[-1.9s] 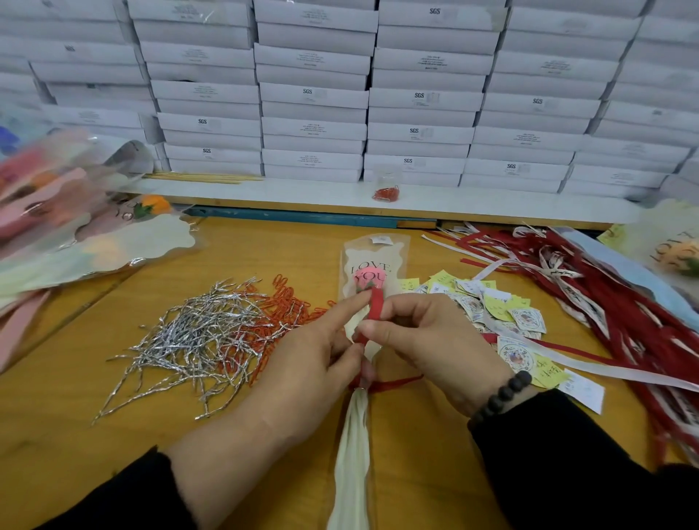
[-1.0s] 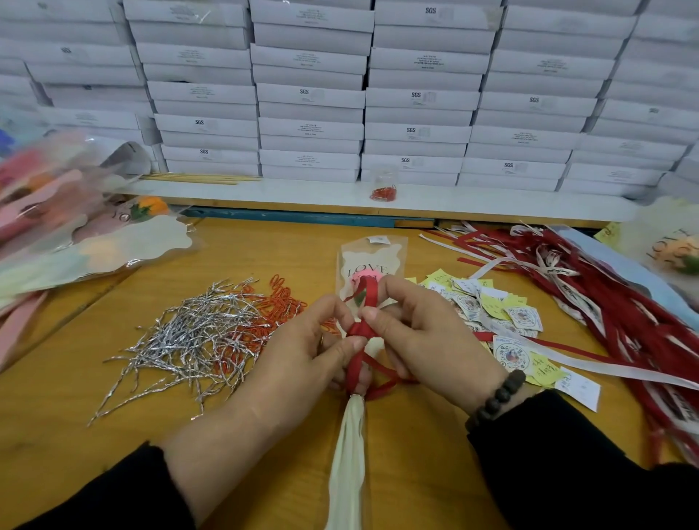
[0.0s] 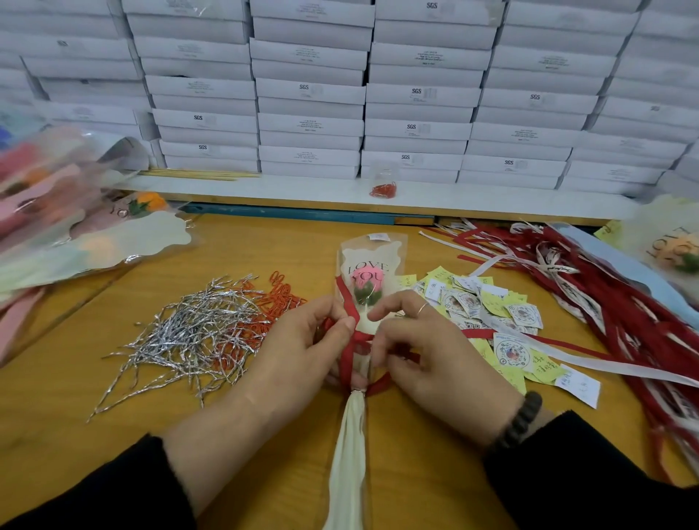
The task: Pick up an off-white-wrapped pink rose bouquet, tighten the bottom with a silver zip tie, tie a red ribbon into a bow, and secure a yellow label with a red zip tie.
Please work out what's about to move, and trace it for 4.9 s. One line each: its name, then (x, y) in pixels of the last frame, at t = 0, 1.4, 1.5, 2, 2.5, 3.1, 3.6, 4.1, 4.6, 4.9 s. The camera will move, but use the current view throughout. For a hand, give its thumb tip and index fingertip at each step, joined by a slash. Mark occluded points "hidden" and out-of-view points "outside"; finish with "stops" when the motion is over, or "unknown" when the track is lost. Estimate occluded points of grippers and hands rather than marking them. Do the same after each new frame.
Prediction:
pink rose bouquet in off-white wrap: (357, 374) (351, 363) (349, 363) (373, 358) (375, 361) (366, 360) (367, 350) (369, 351) (345, 365) (346, 365)
red ribbon: (352, 341) (374, 352) (374, 355) (374, 356) (375, 363) (366, 363) (368, 345) (361, 344) (350, 348) (345, 346)
left hand: (355, 320)/(352, 339) (345, 325)/(332, 346) (343, 325)/(331, 347) (302, 284)/(286, 310) (290, 327)/(268, 336) (358, 352)/(356, 352) (353, 336)/(351, 348) (321, 316)/(324, 319) (344, 320)/(355, 334) (340, 322)/(351, 305)
right hand: (379, 352)/(369, 365) (407, 342)/(435, 348) (408, 352)/(438, 357) (419, 374)/(446, 377) (440, 379)/(458, 378) (372, 362)/(376, 367) (379, 349)/(381, 356) (350, 340)/(382, 353) (325, 371)/(362, 373) (323, 368)/(366, 379)

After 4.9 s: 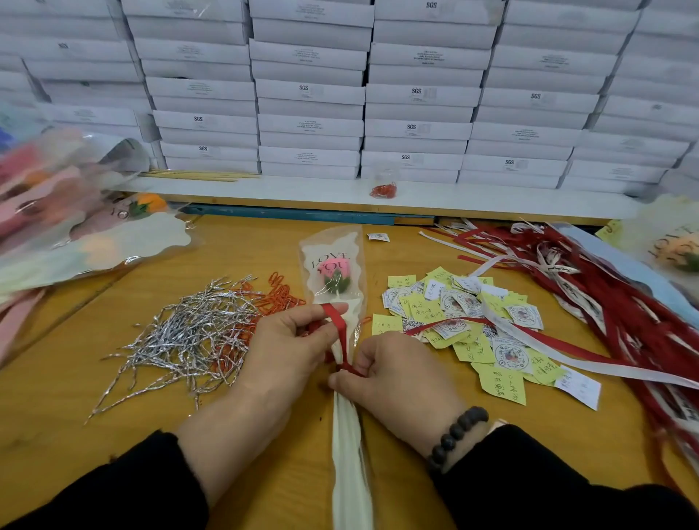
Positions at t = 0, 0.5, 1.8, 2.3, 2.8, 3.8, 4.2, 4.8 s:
red ribbon: (343, 348) (334, 349) (348, 355) (353, 359) (355, 361) (354, 365) (357, 366) (355, 359)
left hand: (339, 323)/(349, 306) (348, 319)/(357, 328) (363, 350)/(346, 355) (356, 352)/(356, 353) (353, 358)/(356, 361) (316, 351)/(304, 357) (306, 349)/(293, 356) (321, 337)/(326, 335)
right hand: (321, 370)/(364, 380) (318, 371)/(356, 390) (366, 344)/(340, 325) (360, 348)/(332, 331) (353, 353)/(345, 352) (386, 361)/(402, 374) (389, 364)/(403, 375) (343, 366)/(376, 374)

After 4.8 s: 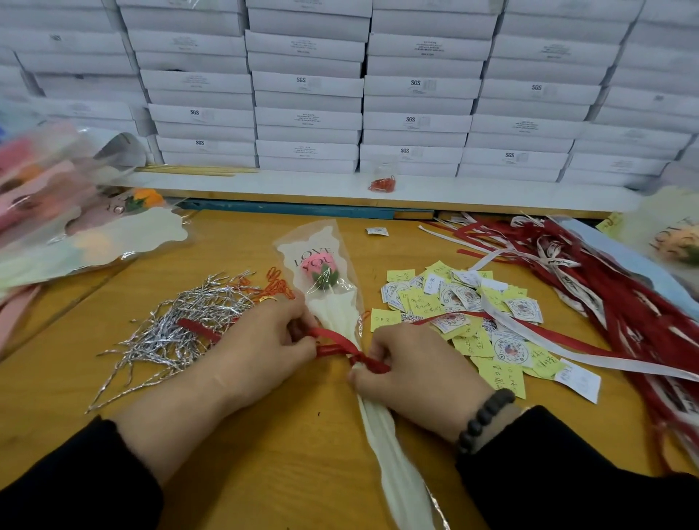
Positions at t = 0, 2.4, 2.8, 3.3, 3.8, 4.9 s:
pink rose bouquet in off-white wrap: (355, 358) (284, 355) (280, 360) (269, 381) (267, 397) (286, 407)
red ribbon: (354, 354) (216, 432) (188, 436) (139, 479) (177, 420) hidden
left hand: (319, 332)/(324, 330) (260, 323)/(276, 316) (322, 318)/(299, 337) (313, 292)/(287, 326) (324, 309)/(327, 308) (327, 304)/(319, 314)
right hand: (341, 361)/(375, 369) (341, 300)/(350, 303) (313, 321)/(324, 323) (327, 317)/(345, 335) (362, 295)/(366, 300) (407, 304)/(414, 288)

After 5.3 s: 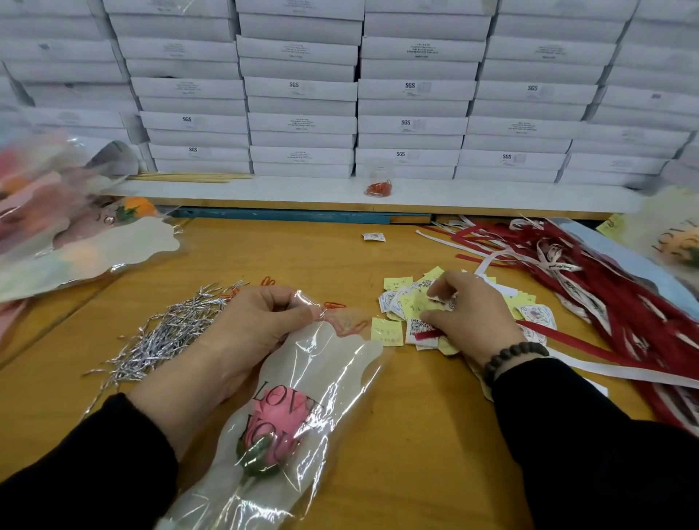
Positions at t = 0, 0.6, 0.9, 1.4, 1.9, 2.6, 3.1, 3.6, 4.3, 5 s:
yellow label: hidden (414, 306) (397, 282) (385, 292) (388, 280) (339, 296) (324, 314) (327, 319) (316, 316) (321, 318)
left hand: (321, 314)/(313, 324) (320, 313)/(311, 327) (321, 314)/(315, 325) (322, 314)/(318, 328) (324, 314)/(322, 326) (330, 318)/(328, 328) (333, 331)/(333, 324) (322, 277)/(339, 317) (316, 305)/(321, 322) (321, 306)/(321, 322)
right hand: (417, 307)/(426, 292) (384, 319)/(381, 320) (395, 276)/(401, 283) (380, 293)/(377, 264) (389, 276)/(383, 270) (349, 283)/(347, 284) (327, 296)/(333, 302) (327, 304)/(334, 307) (444, 274)/(436, 260) (369, 299)/(367, 303)

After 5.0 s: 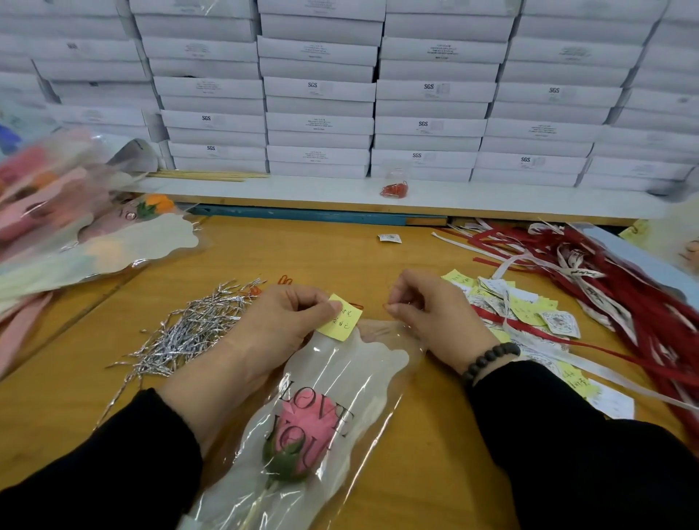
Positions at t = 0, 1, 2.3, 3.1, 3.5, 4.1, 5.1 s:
pink rose bouquet in off-white wrap: (301, 432) (306, 437) (307, 437) (304, 434) (313, 432) (310, 412) (331, 359)
red ribbon: hidden hidden hidden hidden (198, 460) (207, 424) (333, 381)
yellow label: (340, 318) (347, 317) (347, 323) (339, 319) (354, 315) (351, 296) (307, 206)
red paper clip: (391, 306) (364, 299) (355, 310) (347, 311) (360, 310) (356, 295) (309, 204)
left hand: (340, 306)/(339, 322) (346, 304)/(353, 319) (350, 307)/(357, 319) (343, 306)/(350, 319) (360, 314)/(351, 344) (319, 383)/(348, 348) (306, 240)/(306, 256)
right hand: (388, 300)/(386, 304) (364, 292)/(357, 283) (351, 299)/(354, 302) (350, 308)/(344, 304) (365, 303)/(355, 297) (412, 244)/(407, 263) (325, 335)/(353, 341)

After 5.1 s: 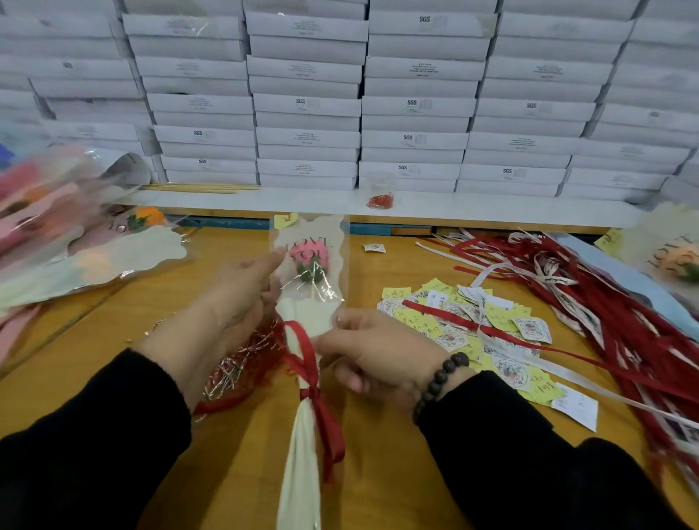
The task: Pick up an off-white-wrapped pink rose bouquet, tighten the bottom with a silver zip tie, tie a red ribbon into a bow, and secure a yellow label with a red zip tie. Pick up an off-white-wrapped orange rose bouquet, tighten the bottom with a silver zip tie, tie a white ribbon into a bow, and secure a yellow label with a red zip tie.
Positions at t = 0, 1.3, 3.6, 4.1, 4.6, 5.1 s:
pink rose bouquet in off-white wrap: (308, 366) (439, 238) hidden hidden hidden hidden
red ribbon: (310, 388) (433, 233) hidden hidden hidden hidden
yellow label: (285, 220) (313, 171) hidden hidden hidden hidden
red paper clip: (287, 217) (314, 169) hidden hidden hidden hidden
orange rose bouquet in off-white wrap: (75, 272) (75, 272) (69, 268) (94, 250) (126, 228) (267, 281)
left hand: (287, 252)/(287, 267) (288, 270)/(293, 262) (76, 321)/(50, 303) unknown
right hand: (301, 342)/(328, 348) (451, 247)/(435, 226) (314, 357)/(295, 363) (309, 357)/(292, 365) (310, 356)/(292, 364) (309, 333)/(304, 315)

